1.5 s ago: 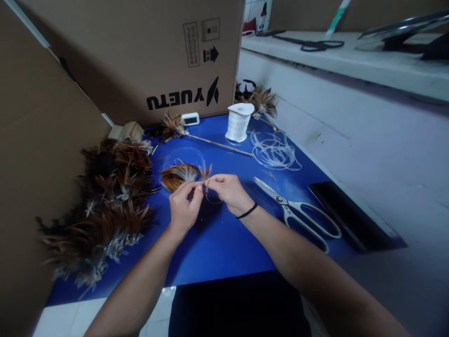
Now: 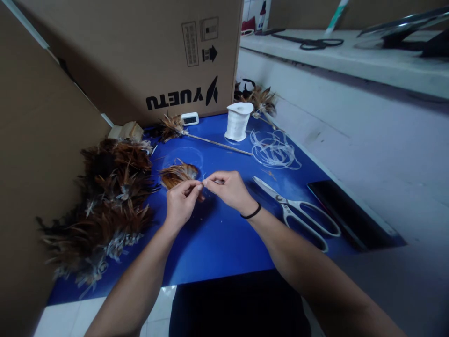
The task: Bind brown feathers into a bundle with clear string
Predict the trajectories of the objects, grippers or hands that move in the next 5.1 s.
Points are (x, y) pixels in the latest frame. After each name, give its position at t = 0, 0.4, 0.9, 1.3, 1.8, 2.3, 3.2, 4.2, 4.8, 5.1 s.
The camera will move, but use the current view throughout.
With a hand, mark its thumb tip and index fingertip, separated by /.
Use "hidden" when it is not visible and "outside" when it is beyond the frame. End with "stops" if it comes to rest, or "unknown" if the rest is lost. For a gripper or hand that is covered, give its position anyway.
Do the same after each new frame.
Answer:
small brown feather bundle: (201, 190) (202, 192) (201, 191) (200, 191) (197, 188) (196, 176) (201, 175) (204, 199) (206, 199) (206, 191)
piece of clear string: (206, 185) (209, 192) (205, 187) (209, 199) (209, 199) (203, 187) (210, 192) (203, 183) (204, 187) (211, 184)
left hand: (202, 187)/(203, 186) (203, 186)/(203, 186) (205, 186)/(195, 180) (204, 185)/(199, 182) (204, 185)/(198, 180) (201, 186)/(198, 184) (205, 186)/(203, 186) (211, 200)/(210, 206) stops
right hand: (206, 181)/(205, 187) (204, 180)/(206, 187) (202, 177)/(205, 184) (202, 177)/(202, 184) (204, 179)/(203, 184) (203, 180)/(202, 185) (209, 185)/(206, 181) (212, 193)/(205, 198) (206, 188)/(203, 189) (217, 184)/(214, 180)

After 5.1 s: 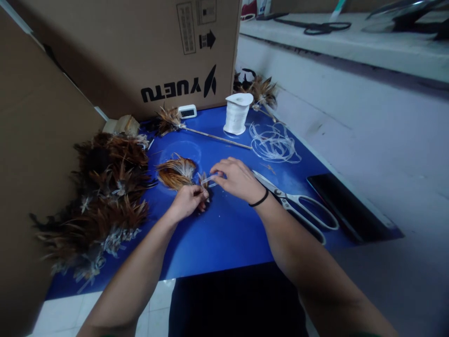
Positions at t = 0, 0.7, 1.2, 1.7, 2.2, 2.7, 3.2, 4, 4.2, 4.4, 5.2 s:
piece of clear string: (209, 179) (206, 198) (204, 187) (204, 178) (204, 177) (204, 176) (203, 174) (202, 171) (202, 172) (202, 171) (209, 161)
left hand: (212, 194)/(208, 200) (212, 193)/(207, 200) (210, 193)/(206, 198) (212, 194)/(206, 199) (210, 194)/(205, 200) (211, 194)/(205, 199) (211, 190)/(206, 197) (208, 187)/(204, 192) (208, 186)/(204, 192) (208, 186)/(205, 192) (204, 182)/(202, 183)
right hand: (215, 178)/(212, 175) (218, 199)/(215, 194) (214, 192)/(206, 195) (209, 188)/(209, 194) (208, 188)/(209, 194) (208, 190)/(210, 194) (209, 190)/(210, 193) (208, 189)/(208, 192) (206, 191)/(207, 191) (205, 191)/(203, 189) (203, 184)/(203, 179)

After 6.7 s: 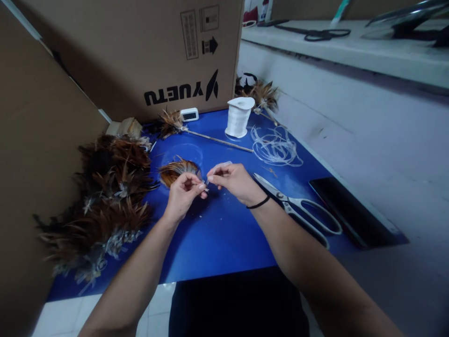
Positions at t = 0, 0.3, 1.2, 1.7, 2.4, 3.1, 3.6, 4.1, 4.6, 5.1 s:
small brown feather bundle: (199, 183) (200, 185) (205, 191) (205, 191) (202, 189) (203, 179) (204, 185) (205, 184) (206, 183) (211, 179)
piece of clear string: (222, 166) (225, 167) (204, 173) (204, 177) (200, 175) (199, 177) (200, 172) stops
left hand: (206, 186)/(198, 183) (208, 188)/(203, 186) (211, 191)/(207, 190) (212, 190)/(205, 191) (206, 188)/(198, 188) (205, 187)/(194, 184) (203, 185)/(190, 181) stops
right hand: (207, 178)/(209, 177) (210, 181)/(209, 179) (213, 189)/(207, 188) (211, 188)/(212, 191) (212, 188)/(209, 190) (207, 188)/(209, 191) (209, 184)/(207, 185) (205, 183)/(203, 186) (204, 183)/(204, 185) (205, 183)/(204, 190)

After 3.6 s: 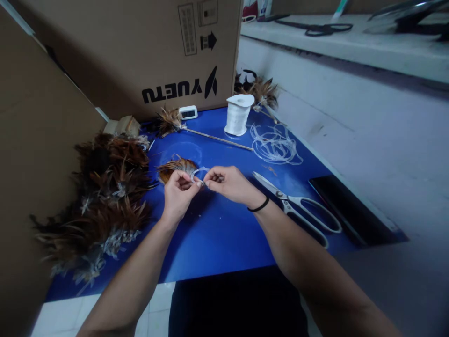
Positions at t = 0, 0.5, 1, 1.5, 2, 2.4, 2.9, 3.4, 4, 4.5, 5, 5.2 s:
small brown feather bundle: (203, 183) (204, 183) (205, 182) (210, 178) (210, 176) (205, 179) (202, 181) (206, 179) (212, 173) (185, 167) (179, 163) (176, 164)
piece of clear string: (199, 170) (199, 172) (200, 172) (201, 171) (203, 173) (203, 174) (204, 173) (202, 170) (201, 172) (209, 176) (210, 173) (211, 178)
large silver scissors: (290, 201) (290, 201) (290, 201) (290, 201) (290, 201) (290, 201) (290, 201) (290, 201) (290, 201) (285, 200) (286, 206) (286, 209)
left hand: (202, 184)/(189, 180) (202, 183)/(190, 182) (203, 184)/(190, 181) (199, 180)/(190, 180) (198, 180)/(187, 182) (195, 181)/(182, 182) (195, 181)/(180, 182) (193, 177)/(183, 176) (199, 181)/(200, 179) (192, 177)/(189, 177) stops
right hand: (208, 183)/(206, 184) (204, 182)/(202, 185) (203, 182)/(203, 184) (204, 182)/(203, 189) (199, 189)/(202, 192) (196, 194)/(198, 196) (194, 196)/(197, 199) (203, 181)/(199, 179) (209, 175)/(204, 170) (281, 202)/(282, 199) unknown

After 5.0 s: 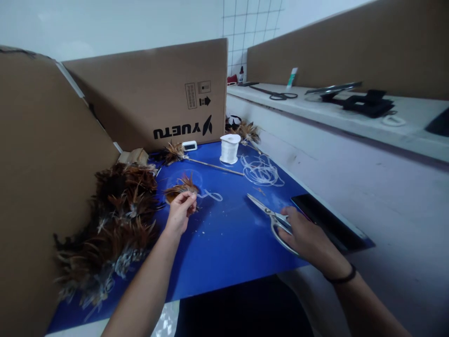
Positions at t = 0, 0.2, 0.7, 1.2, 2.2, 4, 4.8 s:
small brown feather bundle: (187, 185) (185, 186) (186, 186) (192, 187) (196, 189) (117, 247) (128, 246)
piece of clear string: (211, 195) (213, 198) (217, 198) (220, 200) (224, 202) (215, 209) (215, 209)
large silver scissors: (275, 220) (275, 222) (233, 245) (229, 233) (230, 230) (259, 217) (263, 217)
left hand: (196, 196)/(192, 196) (196, 196)/(192, 197) (198, 196)/(193, 197) (203, 201)/(199, 201) (205, 204)/(203, 204) (122, 260)/(121, 261) (140, 261)/(124, 262)

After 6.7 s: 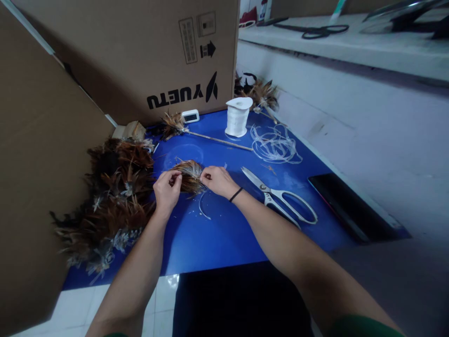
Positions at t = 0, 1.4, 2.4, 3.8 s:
single brown feather: hidden (194, 183) (193, 181) (178, 169)
left hand: (181, 176)/(182, 174) (185, 183)/(191, 182) (197, 181)/(197, 177) (182, 173)/(181, 170)
right hand: (204, 178)/(202, 180) (201, 182)/(200, 183) (197, 182)/(199, 185) (201, 186)/(200, 189)

